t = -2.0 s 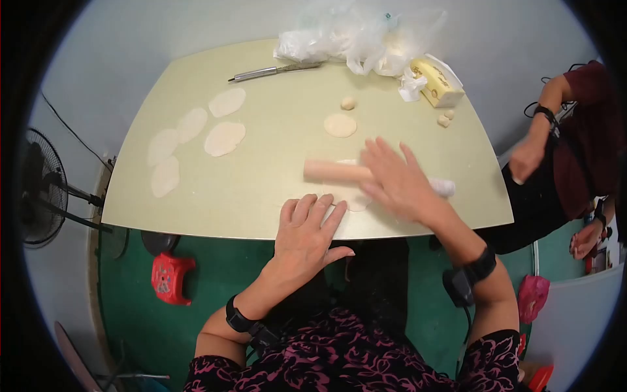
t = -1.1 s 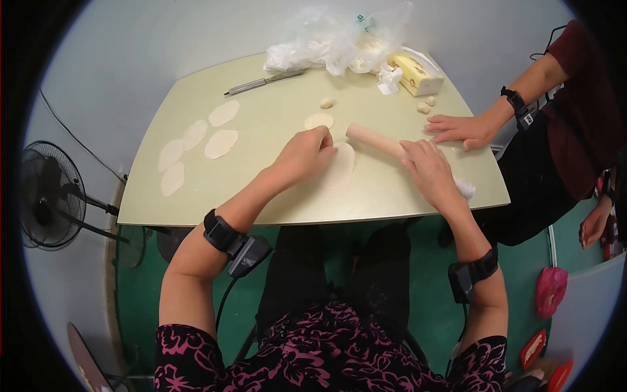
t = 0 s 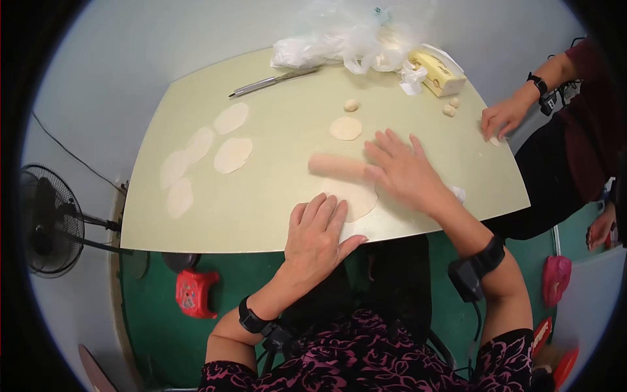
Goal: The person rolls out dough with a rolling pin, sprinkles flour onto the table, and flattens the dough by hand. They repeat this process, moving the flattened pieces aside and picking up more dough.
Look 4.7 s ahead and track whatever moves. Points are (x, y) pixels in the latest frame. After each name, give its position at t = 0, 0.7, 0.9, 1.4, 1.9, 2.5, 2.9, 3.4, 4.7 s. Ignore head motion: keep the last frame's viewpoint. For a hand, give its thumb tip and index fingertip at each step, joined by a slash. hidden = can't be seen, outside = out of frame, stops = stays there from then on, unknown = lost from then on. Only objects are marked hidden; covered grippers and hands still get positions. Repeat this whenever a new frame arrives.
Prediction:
wooden rolling pin: (387, 177) (396, 163) (419, 155) (430, 169) (412, 172) (384, 201) (383, 191) (383, 183) (410, 178)
large thin dough wrapper: (348, 194) (350, 193) (351, 191) (350, 193) (341, 203) (337, 201) (336, 201) (338, 201) (323, 199)
left hand: (359, 239)/(343, 203) (321, 184)/(315, 173) (333, 176)/(324, 171) (331, 184)/(319, 183) (334, 224)/(327, 203) (343, 252)/(329, 222) (333, 251)/(322, 227) (339, 239)/(316, 202) (306, 193)/(297, 183)
right hand: (369, 177)/(372, 150) (384, 170)/(396, 152) (409, 164)/(420, 146) (419, 177)/(431, 158) (402, 182)/(410, 162) (369, 210)/(369, 182) (364, 198)/(365, 164) (369, 195)/(373, 168) (392, 186)/(404, 167)

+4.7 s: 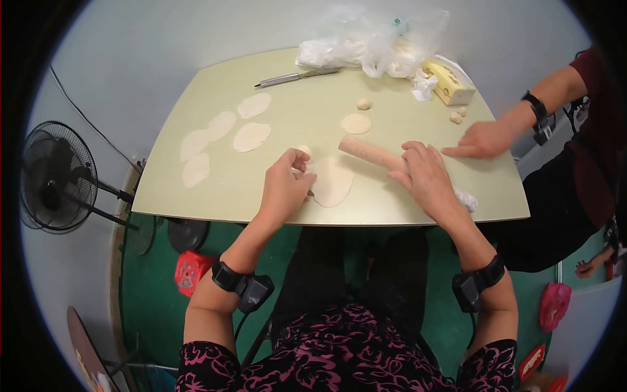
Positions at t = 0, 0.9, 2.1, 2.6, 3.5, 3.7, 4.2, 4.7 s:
wooden rolling pin: (409, 171) (420, 164) (402, 170) (353, 163) (376, 160) (370, 179) (434, 135) (466, 154)
large thin dough wrapper: (329, 181) (325, 184) (322, 186) (322, 185) (323, 184) (324, 184) (324, 181) (323, 168)
small thick dough disc: (304, 152) (307, 155) (329, 123) stops
left hand: (314, 174)/(307, 164) (311, 163)/(303, 154) (326, 228)/(316, 195) (322, 228)/(317, 200) (327, 233)/(319, 195) (325, 235)/(320, 202) (306, 174)/(294, 165) (320, 145)/(313, 139)
right hand: (393, 175)/(406, 160) (405, 168)/(417, 157) (389, 180)/(394, 158) (340, 159)/(341, 141) (367, 173)/(374, 150) (356, 184)/(363, 155) (428, 148)/(441, 138) (456, 157)/(467, 148)

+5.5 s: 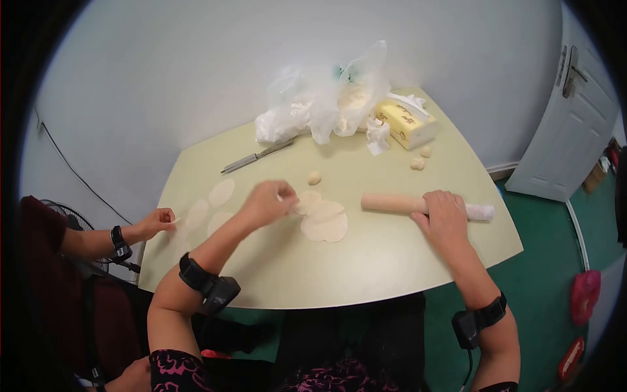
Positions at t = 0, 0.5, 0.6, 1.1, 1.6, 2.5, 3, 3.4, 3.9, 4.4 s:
left hand: (296, 196)/(291, 194) (362, 71)/(361, 69) (359, 91)/(355, 90) (343, 89)/(345, 87) (347, 91)/(355, 93) (281, 208)/(284, 207) (262, 199)/(269, 188) (240, 195)/(252, 180) (249, 261)/(234, 226) (284, 277)/(272, 238)

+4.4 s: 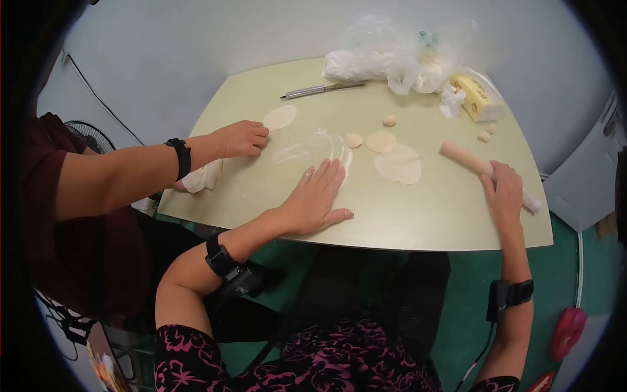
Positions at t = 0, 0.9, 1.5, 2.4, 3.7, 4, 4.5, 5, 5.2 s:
wooden rolling pin: (492, 174) (496, 177) (496, 177) (496, 177) (479, 162) (497, 172) stops
large thin dough wrapper: (398, 164) (404, 165) (406, 167) (405, 168) hidden (386, 152) (286, 151) (296, 167) (275, 165)
left hand: (347, 214)/(340, 170) (426, 219)/(418, 168) (429, 194)/(418, 149) (414, 175)/(412, 150) (388, 143)/(390, 132) (377, 131)/(370, 129) (290, 161)/(294, 152) (310, 179)/(301, 148) (287, 178)/(269, 149)
right hand: (486, 178)/(493, 163) (485, 180)/(494, 167) (486, 180)/(494, 166) (486, 179)/(495, 166) (466, 148)/(475, 156) (485, 173)/(494, 171) (487, 177)/(496, 165) stops

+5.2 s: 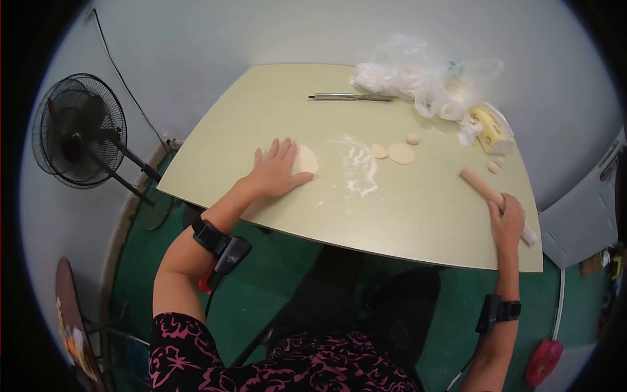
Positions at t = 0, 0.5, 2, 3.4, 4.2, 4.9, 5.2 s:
large thin dough wrapper: (299, 162) (301, 160) (299, 160) (295, 110) (289, 131) (259, 118) (252, 119)
left hand: (310, 177)/(293, 145) (297, 141)/(292, 140) (325, 197)/(316, 158) (292, 116)/(292, 107) (284, 105)/(286, 113) (261, 120)/(256, 118) (376, 149)/(375, 140)

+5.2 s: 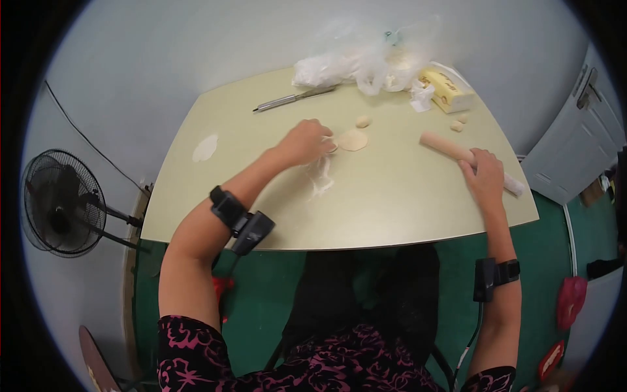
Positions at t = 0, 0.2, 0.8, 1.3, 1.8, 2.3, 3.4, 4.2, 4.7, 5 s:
wooden rolling pin: (473, 161) (474, 163) (475, 162) (477, 164) (476, 164) (476, 164) (469, 170) (415, 171) (413, 182) (411, 175)
small thick dough disc: (329, 145) (347, 155) (400, 188) (404, 191) (394, 189) hidden (396, 168) hidden hidden hidden
left hand: (324, 144)/(322, 135) (332, 147)/(329, 140) (406, 182)/(404, 177) (430, 162)/(437, 149) (424, 152)/(420, 139) (444, 191)/(440, 159) (394, 209)/(400, 175) (397, 226)/(385, 185) (367, 214)/(363, 196) (350, 194)/(343, 186)
right hand: (464, 163)/(472, 151) (465, 164)/(474, 153) (464, 164)/(472, 155) (464, 165)/(473, 157) (462, 164)/(471, 158) (464, 164)/(472, 154) (467, 179)/(475, 165) (411, 181)/(414, 159) (408, 198)/(409, 167) (405, 189)/(406, 158)

